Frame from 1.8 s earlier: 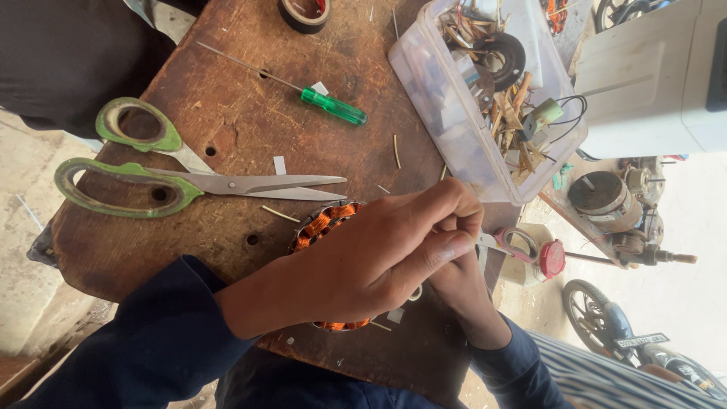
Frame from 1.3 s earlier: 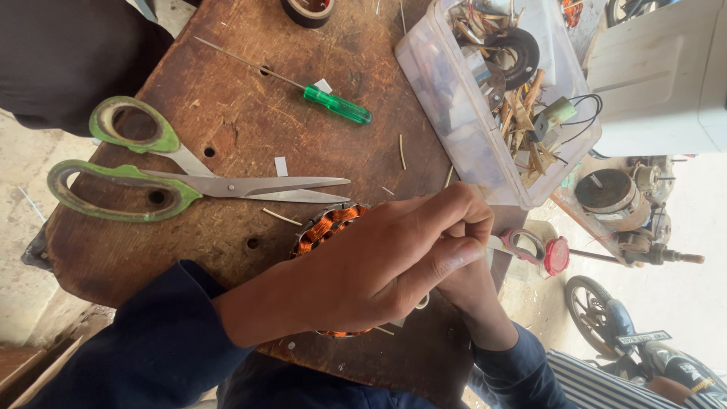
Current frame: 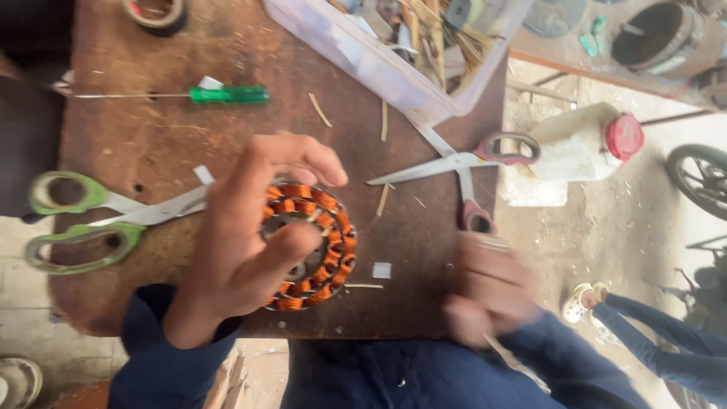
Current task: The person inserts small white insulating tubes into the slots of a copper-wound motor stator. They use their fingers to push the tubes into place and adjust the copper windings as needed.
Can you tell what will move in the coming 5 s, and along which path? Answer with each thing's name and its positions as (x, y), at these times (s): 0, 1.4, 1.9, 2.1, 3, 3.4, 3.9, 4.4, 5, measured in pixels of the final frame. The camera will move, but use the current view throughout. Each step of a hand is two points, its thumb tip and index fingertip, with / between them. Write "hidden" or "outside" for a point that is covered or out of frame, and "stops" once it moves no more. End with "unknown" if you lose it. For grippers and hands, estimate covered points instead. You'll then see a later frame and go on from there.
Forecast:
small white insulating paper piece: (382, 270) (425, 231) (421, 233) (402, 226) (382, 209) (377, 217) (386, 232) (390, 217) hidden
thin cream insulating tube: hidden hidden (367, 230) (369, 223) (375, 206) (373, 215) (379, 226) (389, 212) hidden
left hand: (316, 240)/(317, 169) (368, 225)/(383, 186) (361, 240)/(366, 219) (363, 237)/(363, 215) (374, 220)/(367, 202) (370, 222)/(357, 205) (373, 233)/(359, 216) (364, 233)/(370, 216) (376, 243)/(375, 223)
right hand: (450, 294)/(471, 296) (431, 235)/(432, 226) (427, 234)/(425, 225) (409, 229)/(405, 217) (389, 214)/(387, 199) (395, 217)/(387, 208) (386, 237)/(393, 220) (392, 220)/(405, 199) (397, 229)/(419, 212)

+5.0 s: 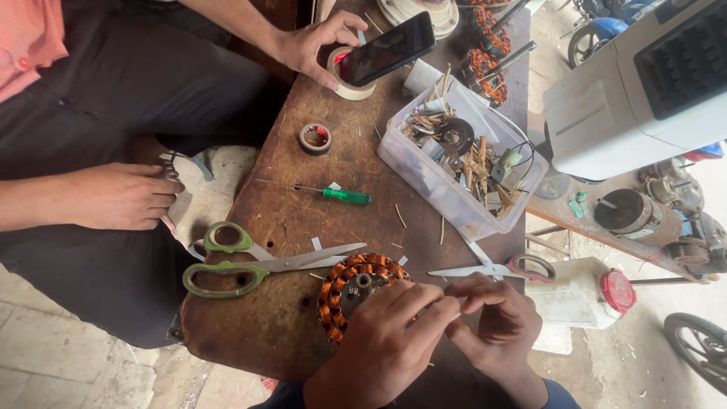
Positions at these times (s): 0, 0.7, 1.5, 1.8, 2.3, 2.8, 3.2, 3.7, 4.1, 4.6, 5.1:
left hand: (443, 320)/(450, 300) (450, 315)/(450, 296) (446, 320)/(449, 307) (440, 314)/(441, 303) (412, 320)/(420, 287) (420, 306)/(417, 288) (426, 297)/(421, 288) (430, 295)/(422, 292) (430, 296)/(423, 291) (429, 299)/(430, 283) (429, 302)/(449, 273)
right hand: (449, 319)/(470, 306) (441, 319)/(462, 302) (424, 315)/(449, 302) (420, 315)/(444, 306) (424, 311)/(446, 308) (427, 316)/(439, 300) (428, 313)/(442, 291) (436, 309)/(447, 287) (433, 310)/(442, 287) (427, 315)/(443, 290) (419, 312)/(440, 283)

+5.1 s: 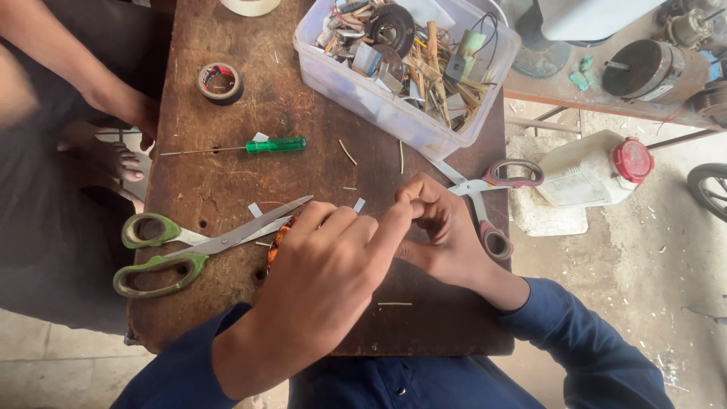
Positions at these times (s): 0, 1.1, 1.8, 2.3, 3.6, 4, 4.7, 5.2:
left hand: (379, 243)/(395, 205) (380, 239)/(379, 202) (381, 240)/(379, 228) (384, 230)/(381, 216) (387, 216)/(379, 215) (388, 220)/(373, 223) (410, 241)/(395, 247) (418, 249)/(407, 259)
right hand: (385, 248)/(401, 213) (375, 246)/(388, 228) (392, 232)/(411, 218) (405, 228)/(433, 215) (391, 229)/(395, 214) (393, 239)/(390, 228) (406, 254)/(403, 242) (409, 259)/(414, 253)

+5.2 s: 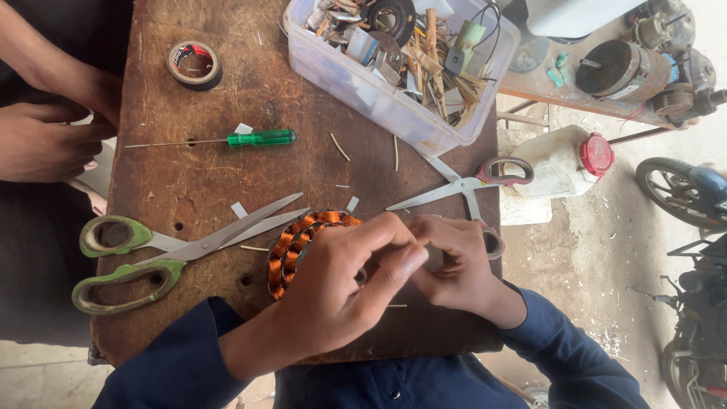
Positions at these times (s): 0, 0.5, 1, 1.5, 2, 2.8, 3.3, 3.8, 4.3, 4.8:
left hand: (419, 253)/(405, 263) (410, 245)/(402, 254) (415, 251)/(405, 257) (412, 254)/(403, 263) (399, 260)/(388, 269) (405, 260)/(397, 268) (403, 255)/(398, 263) (410, 255)/(403, 264) (410, 252)/(405, 263) (386, 277)/(396, 246)
right hand: (400, 258)/(406, 253) (398, 255)/(408, 250) (408, 254)/(402, 249) (404, 261)/(410, 245) (382, 277)/(412, 251) (383, 274)/(406, 233) (391, 270)/(417, 238) (396, 266)/(410, 240) (401, 269)/(412, 243) (381, 275)/(396, 253)

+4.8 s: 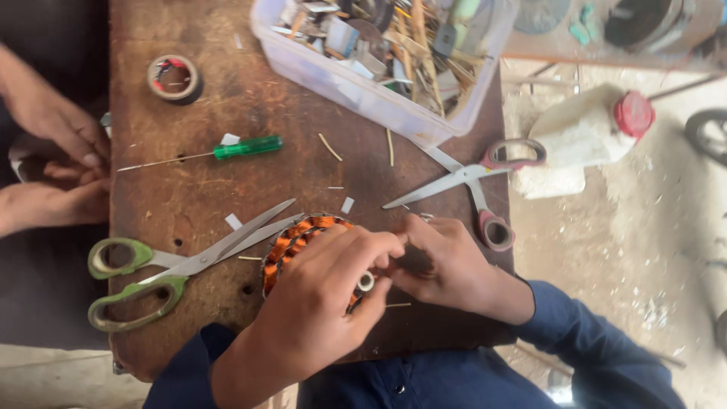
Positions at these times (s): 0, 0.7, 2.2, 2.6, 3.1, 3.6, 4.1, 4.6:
thin cream insulating tube: hidden (374, 257) (389, 253) (393, 249) (394, 253) (379, 255) (385, 255) (388, 247)
left hand: (385, 280)/(391, 250) (369, 262)/(379, 216) (374, 261)/(378, 220) (373, 260)/(376, 222) (379, 266)/(382, 228) (377, 260)/(368, 234) (380, 264)/(366, 238) (383, 262)/(386, 235)
right hand: (388, 272)/(401, 250) (386, 259)/(420, 240) (395, 259)/(428, 231) (396, 258)/(429, 227) (394, 262)/(426, 233) (394, 258)/(418, 226) (392, 262)/(424, 229) (393, 260)/(426, 227)

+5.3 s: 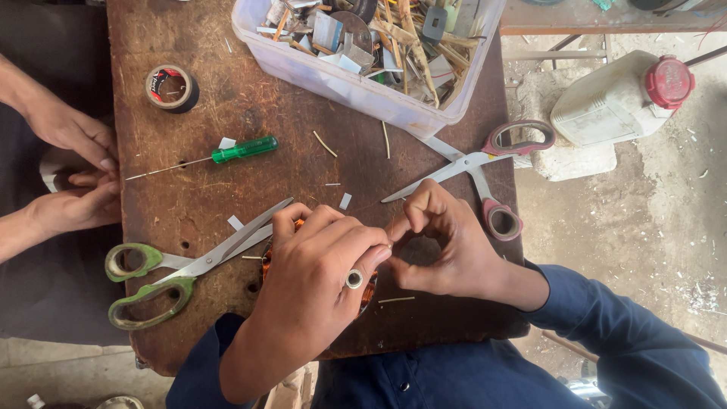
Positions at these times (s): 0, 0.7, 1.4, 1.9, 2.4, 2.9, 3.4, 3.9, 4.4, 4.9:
left hand: (384, 252)/(381, 250) (391, 247)/(386, 246) (393, 249)/(391, 243) (390, 249)/(389, 245) (380, 268)/(376, 227) (424, 273)/(395, 231) (404, 242)/(398, 233) (398, 243)/(389, 234) (368, 247)/(360, 234) (356, 251)/(350, 234)
right hand: (393, 261)/(423, 228) (400, 256)/(430, 224) (403, 255)/(430, 222) (400, 251)/(428, 221) (398, 242)/(434, 218) (396, 247)/(429, 220) (393, 253)/(429, 229) (392, 255)/(423, 239) (405, 260)/(440, 255) (402, 259)/(435, 251)

